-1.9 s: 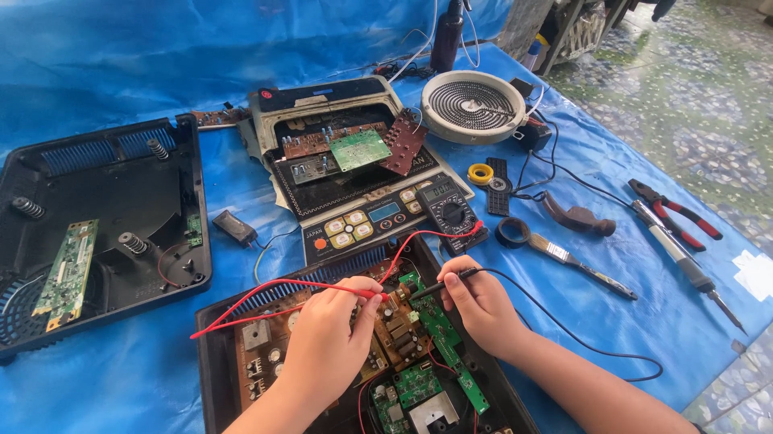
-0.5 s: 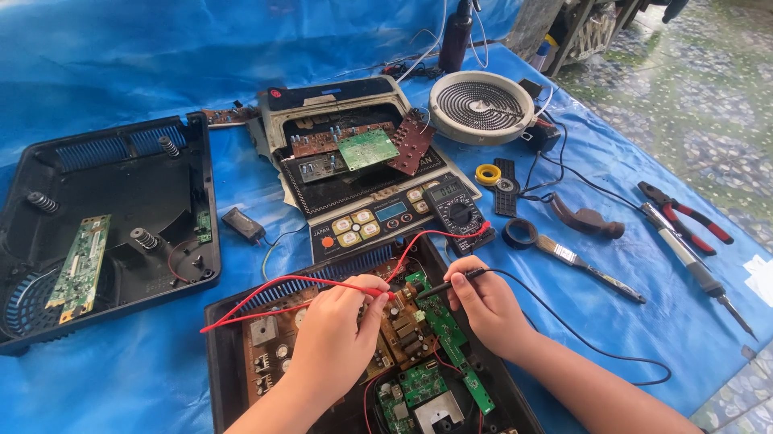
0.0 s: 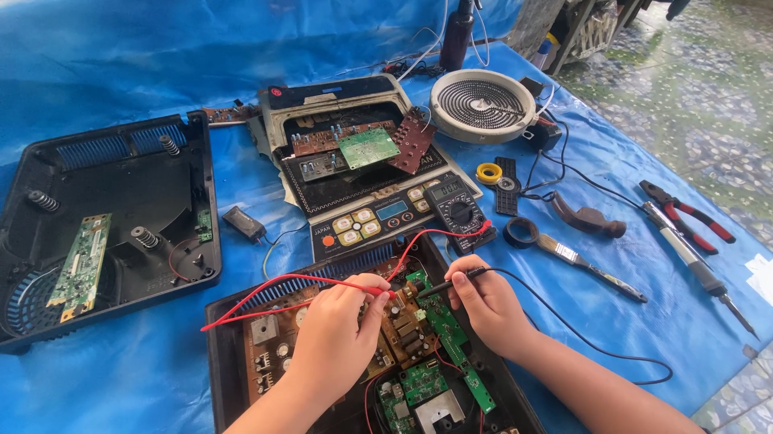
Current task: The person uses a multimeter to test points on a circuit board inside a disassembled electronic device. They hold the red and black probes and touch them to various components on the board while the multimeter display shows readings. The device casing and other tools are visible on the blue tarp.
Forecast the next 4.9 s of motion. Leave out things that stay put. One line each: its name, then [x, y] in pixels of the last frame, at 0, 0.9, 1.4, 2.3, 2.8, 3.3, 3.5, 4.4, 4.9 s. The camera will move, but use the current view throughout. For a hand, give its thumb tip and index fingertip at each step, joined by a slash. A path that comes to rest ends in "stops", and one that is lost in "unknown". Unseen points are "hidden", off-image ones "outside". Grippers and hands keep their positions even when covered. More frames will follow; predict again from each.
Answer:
red multimeter probe: [374, 291] [373, 290] [373, 290] [373, 289] [366, 285] [365, 279] [363, 276] [373, 293] [370, 292]
black multimeter probe: [446, 285] [446, 285] [446, 285] [447, 284] [428, 262] [414, 264] stops
left hand: [382, 298]/[387, 295] [381, 297]/[386, 294] [380, 298]/[385, 297] [376, 296]/[383, 296] [368, 291]/[378, 288] [373, 282]/[381, 273] [367, 283]/[378, 271] [378, 299]/[388, 277] [376, 297]/[386, 281]
right hand: [457, 274]/[446, 283] [457, 275]/[447, 283] [457, 275]/[448, 283] [457, 275]/[448, 283] [437, 245]/[427, 261] [422, 258]/[415, 268] [414, 261]/[408, 266] stops

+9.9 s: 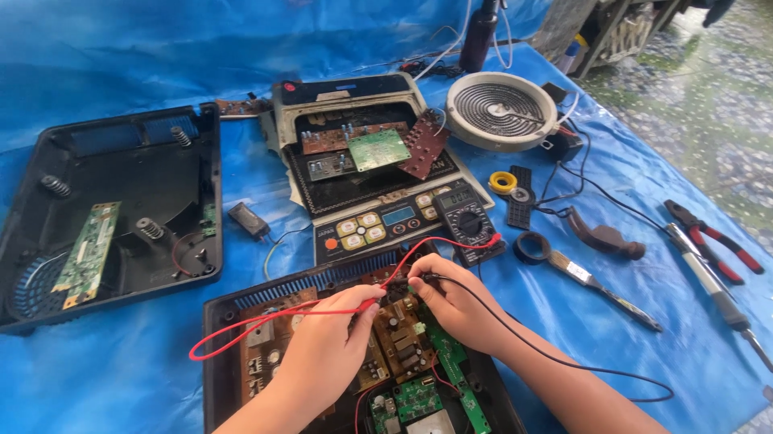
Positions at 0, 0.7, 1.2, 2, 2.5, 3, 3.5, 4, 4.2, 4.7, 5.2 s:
red multimeter probe: [366, 304] [360, 300] [362, 304] [364, 304] [363, 304] [363, 303] [343, 296] [356, 300] [352, 298] [358, 299] [359, 301]
black multimeter probe: [418, 278] [414, 279] [412, 282] [414, 280] [425, 271] [429, 271] [420, 296] [411, 304] stops
left hand: [373, 309]/[385, 294] [362, 302]/[376, 286] [360, 307]/[377, 296] [362, 306]/[379, 298] [362, 305]/[378, 296] [363, 304]/[379, 296] [352, 297]/[358, 312] [369, 304]/[373, 305] [363, 301]/[371, 300] [368, 302]/[370, 303] [369, 305]/[372, 304]
right hand: [411, 280]/[411, 287] [411, 282]/[410, 284] [409, 285]/[406, 287] [412, 282]/[407, 282] [426, 274]/[423, 276] [429, 273]/[425, 275] [431, 284]/[426, 294] [413, 292]/[409, 306] [415, 292]/[410, 304] [409, 305]/[407, 308] [402, 313]/[400, 306]

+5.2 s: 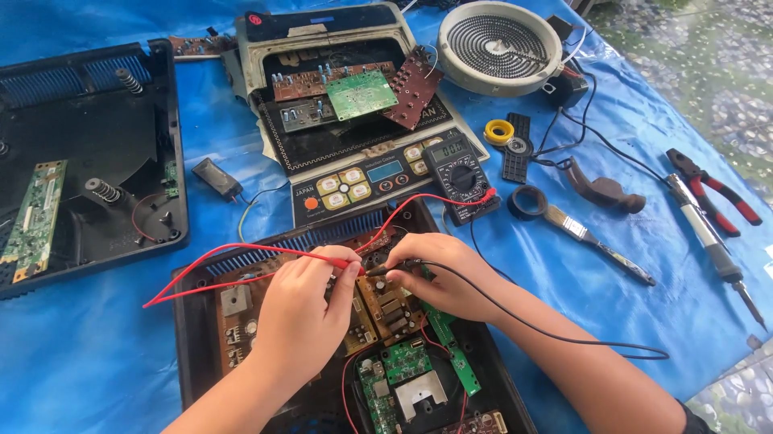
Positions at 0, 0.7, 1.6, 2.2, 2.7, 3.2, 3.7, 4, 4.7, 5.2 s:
red multimeter probe: [342, 264] [342, 263] [341, 264] [344, 265] [346, 267] [351, 269] stops
black multimeter probe: [393, 268] [393, 268] [395, 268] [436, 241] [443, 230] [437, 235] stops
left hand: [352, 269]/[356, 267] [353, 268]/[357, 265] [352, 267]/[359, 266] [353, 267]/[360, 270] [357, 273]/[363, 274] [361, 276]/[367, 282] stops
right hand: [388, 277]/[387, 268] [390, 277]/[387, 268] [388, 283]/[386, 270] [422, 242]/[421, 252] [427, 228]/[433, 250] [418, 231]/[425, 250] stops

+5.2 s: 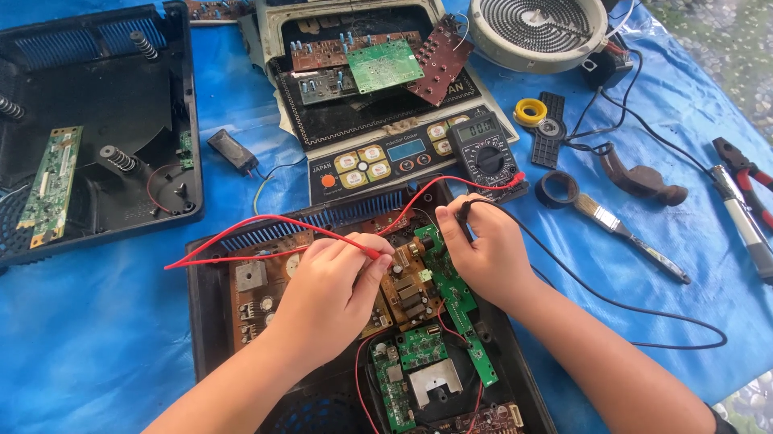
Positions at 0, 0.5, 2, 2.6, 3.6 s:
red multimeter probe: [374, 254] [362, 248] [387, 265] [284, 265] [327, 291]
black multimeter probe: [464, 219] [466, 233] [438, 261] [392, 287] [388, 281]
left hand: [383, 260]/[384, 267] [372, 251]/[376, 259] [400, 273]/[384, 283] [297, 271]/[310, 272] [337, 292]/[335, 280]
right hand: [443, 212]/[449, 231] [450, 222]/[461, 249] [414, 265]/[425, 273] [381, 295]/[381, 285] [378, 290]/[375, 279]

